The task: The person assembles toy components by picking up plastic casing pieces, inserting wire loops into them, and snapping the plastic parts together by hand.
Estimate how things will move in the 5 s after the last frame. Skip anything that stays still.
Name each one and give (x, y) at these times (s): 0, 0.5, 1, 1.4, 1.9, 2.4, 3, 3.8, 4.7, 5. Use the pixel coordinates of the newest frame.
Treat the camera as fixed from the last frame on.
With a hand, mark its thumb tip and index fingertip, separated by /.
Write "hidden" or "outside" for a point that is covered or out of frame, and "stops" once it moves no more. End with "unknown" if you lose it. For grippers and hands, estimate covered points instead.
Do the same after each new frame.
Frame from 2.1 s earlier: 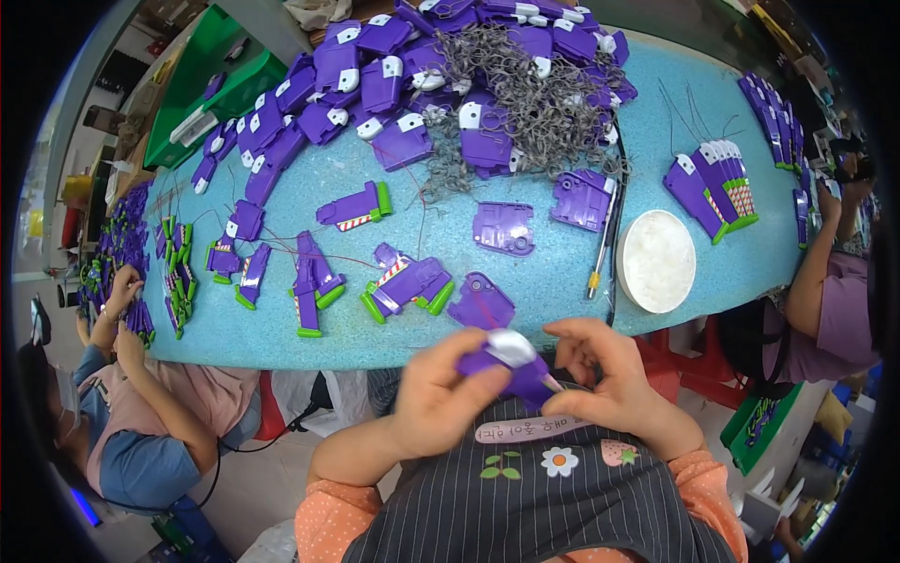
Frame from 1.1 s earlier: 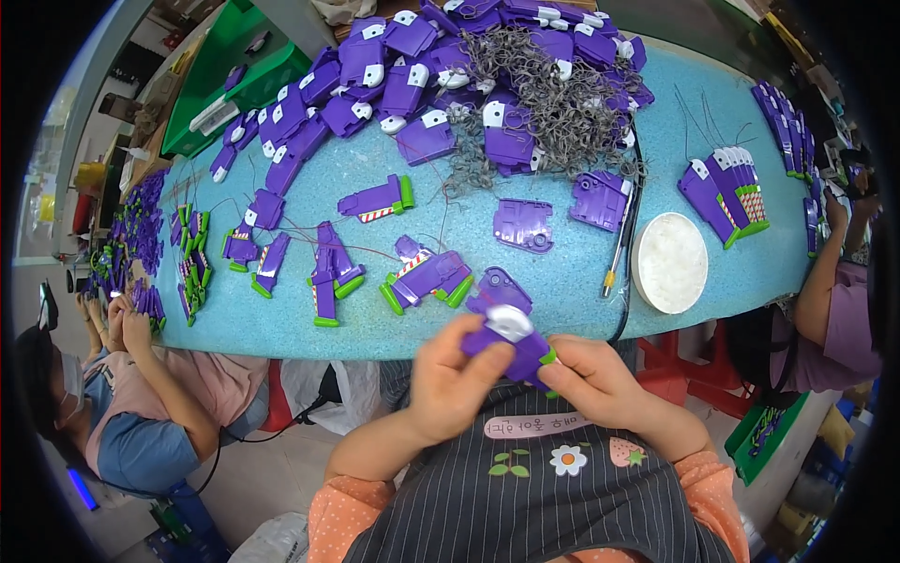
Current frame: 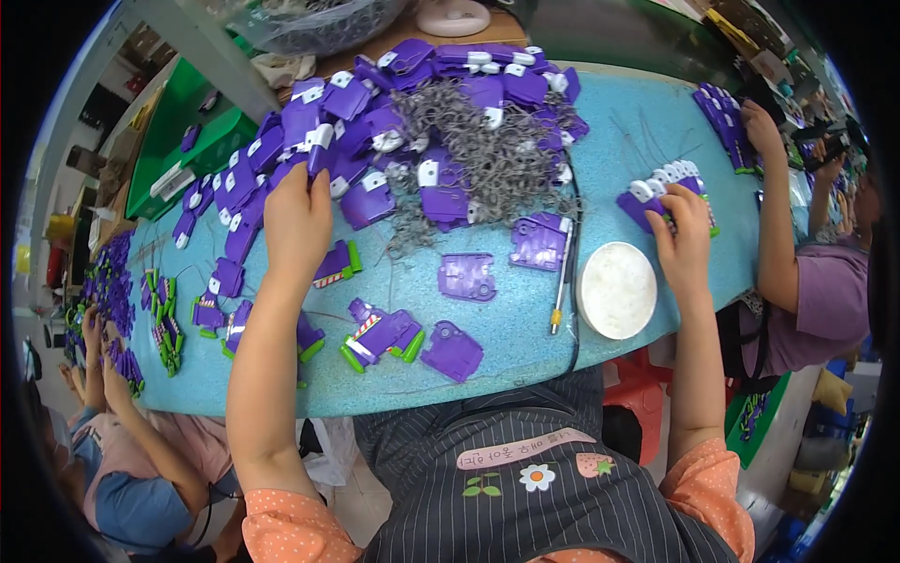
assembled purple toy wing: (650, 213) (673, 213) stops
purple casing base half: (318, 152) (447, 371) (465, 395) (252, 341) (325, 331) (354, 331) (349, 337) (418, 388) (432, 401) (446, 412)
purple casing cover with white corner: (322, 149) (463, 368) (487, 389) (454, 347) (509, 329) stops
striped purple wing with green tip: (380, 338) (380, 338) (380, 338) (380, 338) (388, 355) (390, 373) (387, 366) (442, 413) (462, 430) (460, 426)
left hand: (324, 176)/(319, 184) (440, 384)/(479, 356) (475, 420)/(472, 371) (256, 339)/(269, 323) (330, 337)/(328, 314) (358, 333)/(353, 317) (357, 341)/(358, 321) (423, 393)/(444, 370) (447, 413)/(452, 382) (467, 415)/(458, 385)
right hand: (654, 215)/(666, 200) (527, 386)/(555, 297) (492, 416)/(490, 361) (450, 370)/(427, 308) (440, 343)/(415, 326) (427, 371)/(399, 352) (437, 382)/(416, 355) (546, 331)/(517, 321) (476, 384)/(478, 378) (466, 386)/(470, 369)

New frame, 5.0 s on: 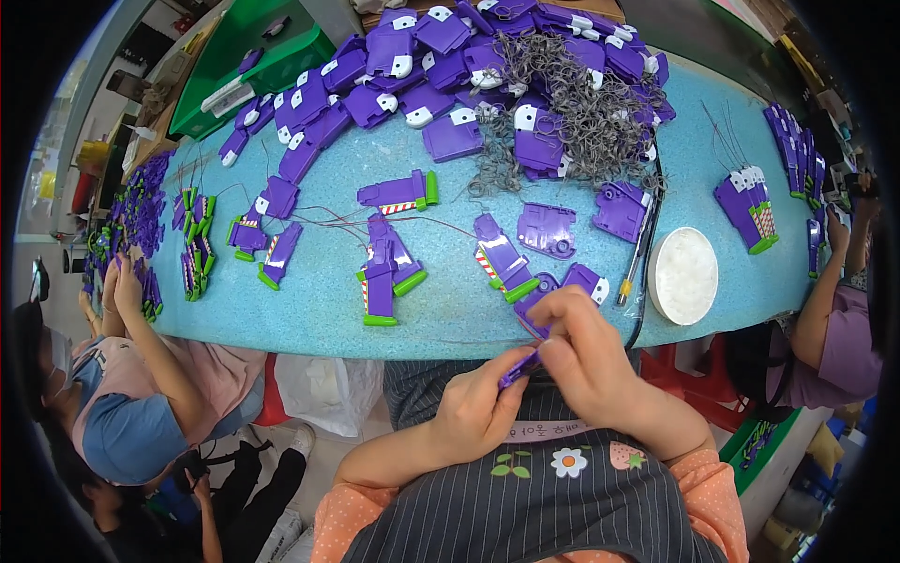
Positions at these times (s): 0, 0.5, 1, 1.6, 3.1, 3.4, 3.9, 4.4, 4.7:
purple casing base half: (517, 369) (502, 342) (492, 335) (408, 345) (581, 349) (576, 344) (588, 355) (586, 404) (529, 372)
striped purple wing with green tip: (514, 389) (514, 378) (522, 384) (463, 384) (577, 403) (573, 398) (578, 405) (566, 432) (543, 422)
metal wire loop spring: hidden hidden hidden hidden (701, 294) (718, 306) (602, 349) (602, 409) (535, 365)
left hand: (522, 379)/(519, 345) (509, 362)/(505, 324) (502, 360)/(501, 324) (426, 365)/(429, 325) (555, 377)/(572, 343) (552, 377)/(570, 338) (566, 382)/(584, 340) (560, 425)/(582, 400) (522, 403)/(537, 362)
right hand: (535, 344)/(540, 327) (531, 359)/(525, 321) (519, 343)/(515, 327) (492, 185)/(491, 178) (717, 306)/(720, 304) (721, 321)/(723, 324) (616, 360)/(614, 355) (615, 398)/(623, 385) (592, 317)/(611, 278)

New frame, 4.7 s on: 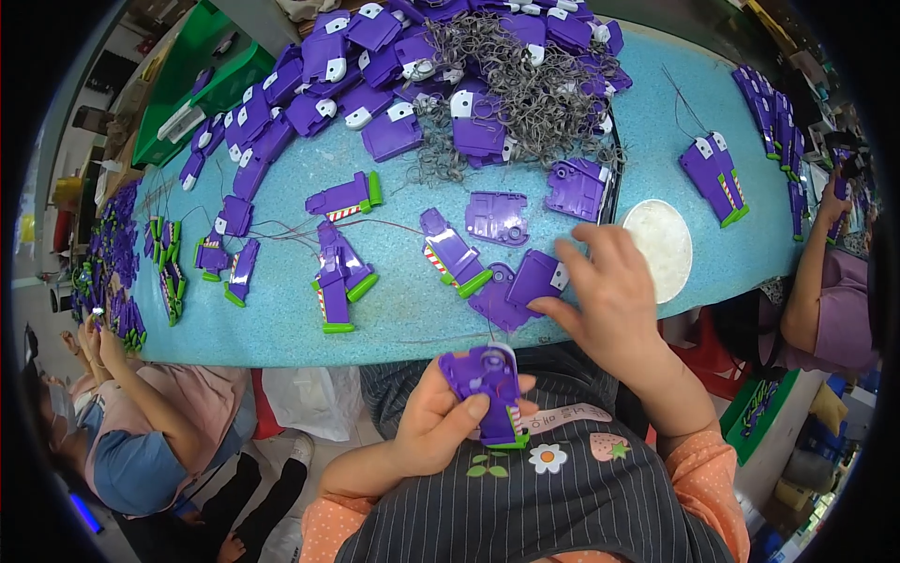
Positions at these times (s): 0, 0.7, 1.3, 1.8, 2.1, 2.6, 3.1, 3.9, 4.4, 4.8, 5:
purple casing base half: (478, 372) (506, 380) (523, 385) (515, 373) (488, 344) (510, 369) (689, 166) (697, 167) stops
purple casing cover with white corner: (537, 281) (513, 378) (526, 381) (520, 367) (495, 342) (514, 374) (689, 163) (697, 164) stops
striped purple wing with green tip: (502, 421) (511, 430) (522, 425) (523, 391) (523, 369) (646, 262) (707, 194) (721, 206) stops
purple casing base half: (392, 135) (392, 135) (392, 135) (392, 135) (392, 135) (392, 135) (395, 130) (461, 316) (380, 293) (424, 308) (506, 351)
purple casing cover with white corner: (392, 131) (392, 131) (392, 131) (392, 131) (392, 131) (392, 131) (395, 125) (496, 343) (509, 296) (520, 258) (520, 258)
striped purple wing with green tip: (453, 252) (453, 252) (453, 252) (453, 252) (453, 252) (453, 252) (453, 252) (453, 252) (454, 250) (448, 365) (491, 413)
left hand: (483, 401)/(497, 356) (511, 416)/(518, 360) (517, 405)/(522, 369) (508, 375)/(511, 342) (489, 352)/(489, 328) (518, 384)/(512, 352) (386, 156)/(385, 115) (442, 346)/(438, 299) (365, 299)/(378, 278) (421, 321)/(439, 290) (496, 355)/(520, 346)
right hand: (553, 305)/(568, 262) (522, 372)/(511, 348) (545, 376)/(556, 359) (539, 385)/(551, 338) (533, 385)/(536, 371) (531, 390)/(534, 366) (700, 176)/(713, 169) (491, 362)/(505, 291) (491, 306)/(476, 278) (548, 316)/(515, 276) (518, 249)/(484, 221)

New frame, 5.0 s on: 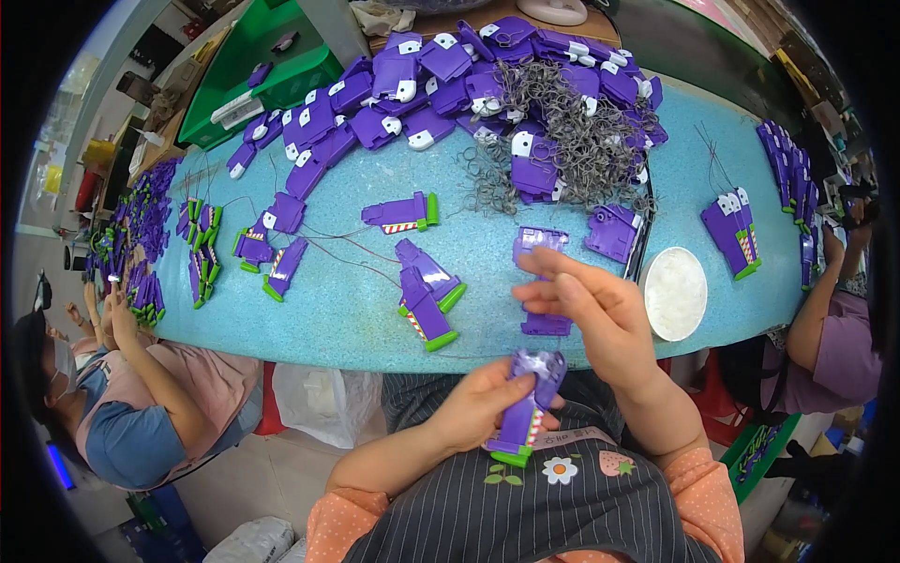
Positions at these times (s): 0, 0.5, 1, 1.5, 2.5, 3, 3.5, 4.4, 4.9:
purple casing base half: (536, 373) (503, 352) (512, 362) (529, 383) (511, 355) (520, 360) (475, 348) (416, 337) (430, 388)
striped purple wing with green tip: (517, 428) (513, 402) (521, 405) (525, 405) (532, 406) (532, 407) (500, 397) (458, 380) (475, 421)
tangled clump of wire springs: (574, 129) (574, 129) (574, 129) (574, 129) (574, 129) (574, 129) (577, 136) (523, 134) (539, 141)
left hand: (528, 375)/(548, 370) (504, 372)/(517, 340) (512, 386)/(527, 353) (527, 395)/(532, 360) (515, 382)/(522, 339) (515, 380)/(528, 347) (480, 371)/(488, 339) (422, 354)/(423, 322) (441, 409)/(441, 369)
right hand: (567, 279)/(537, 252) (556, 360)/(559, 337) (560, 357)/(561, 345) (553, 363)/(564, 355) (529, 362)/(530, 351) (636, 173)/(635, 160) (610, 100)/(608, 93) (572, 157)/(565, 121) (545, 271)/(548, 264)

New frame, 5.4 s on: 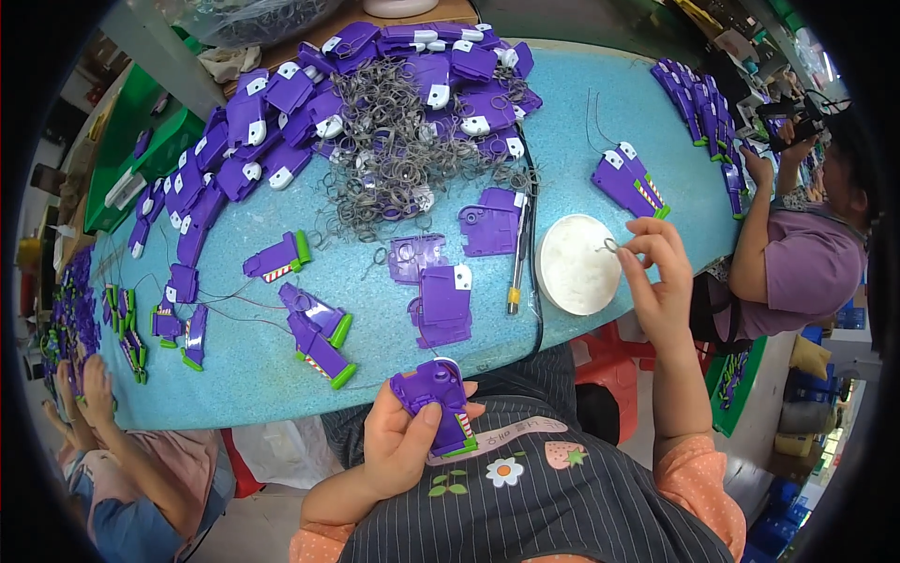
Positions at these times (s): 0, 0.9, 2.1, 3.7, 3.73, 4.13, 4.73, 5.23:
purple casing base half: (429, 387) (464, 374) (456, 405) (456, 409) (457, 407) (461, 415) (465, 406) (476, 403)
purple casing cover with white corner: (446, 293) (446, 293) (457, 404) (458, 417) (458, 415) (465, 421) (469, 411) (472, 405)
striped purple wing with green tip: (451, 432) (473, 425) (466, 453) (467, 442) (468, 440) (474, 455) (480, 451) (484, 448)
metal wire loop spring: (609, 245) (480, 366) hidden hidden hidden hidden hidden hidden
left hand: (430, 410)/(436, 374) (462, 402)/(468, 357) (463, 436)/(466, 384) (463, 425)/(457, 403) (464, 427)/(458, 405) (474, 431)/(462, 421) (467, 423)/(475, 416) (480, 438)/(484, 385)
right hand: (629, 254)/(633, 253) (509, 373)/(507, 365) (474, 397)/(458, 376) (478, 419)/(484, 394) (481, 422)/(485, 395) (487, 433)/(484, 404) (485, 407)/(498, 369) (500, 410)/(487, 393)

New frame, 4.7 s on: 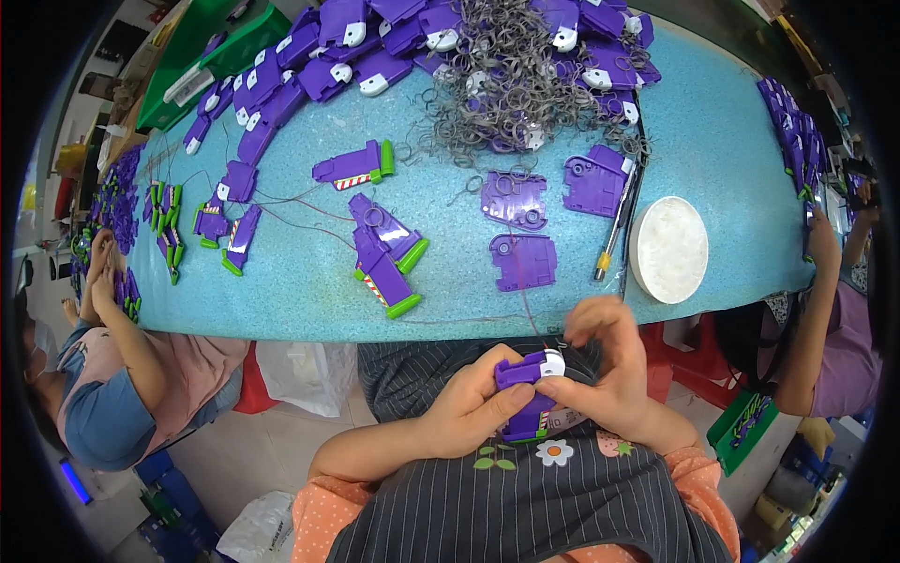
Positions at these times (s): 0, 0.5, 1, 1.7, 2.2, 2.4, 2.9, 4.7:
purple casing base half: (526, 367) (534, 366) (500, 338) (500, 359) (505, 350) (478, 350) (493, 343) (463, 360)
purple casing cover with white corner: (532, 373) (537, 368) (602, 312) (475, 252) (475, 252) (475, 252) (475, 252) (490, 254)
striped purple wing with green tip: (527, 419) (528, 416) (513, 395) (496, 414) (508, 410) (491, 406) (498, 399) (471, 418)
metal wire loop spring: hidden hidden (572, 274) (572, 274) (572, 274) (572, 274) (698, 275) (468, 348)
left hand: (524, 386)/(531, 380) (527, 405)/(547, 349) (506, 374)/(513, 321) (498, 395)/(516, 346) (502, 377)/(523, 345) (477, 375)/(497, 339) (491, 370)/(511, 333) (459, 399)/(473, 350)
right hand: (548, 374)/(571, 335) (558, 380)/(555, 359) (616, 315)/(619, 282) (603, 299)/(584, 280) (628, 306)/(626, 292) (590, 302)/(609, 295) (705, 293)/(706, 296) (501, 275)/(508, 236)

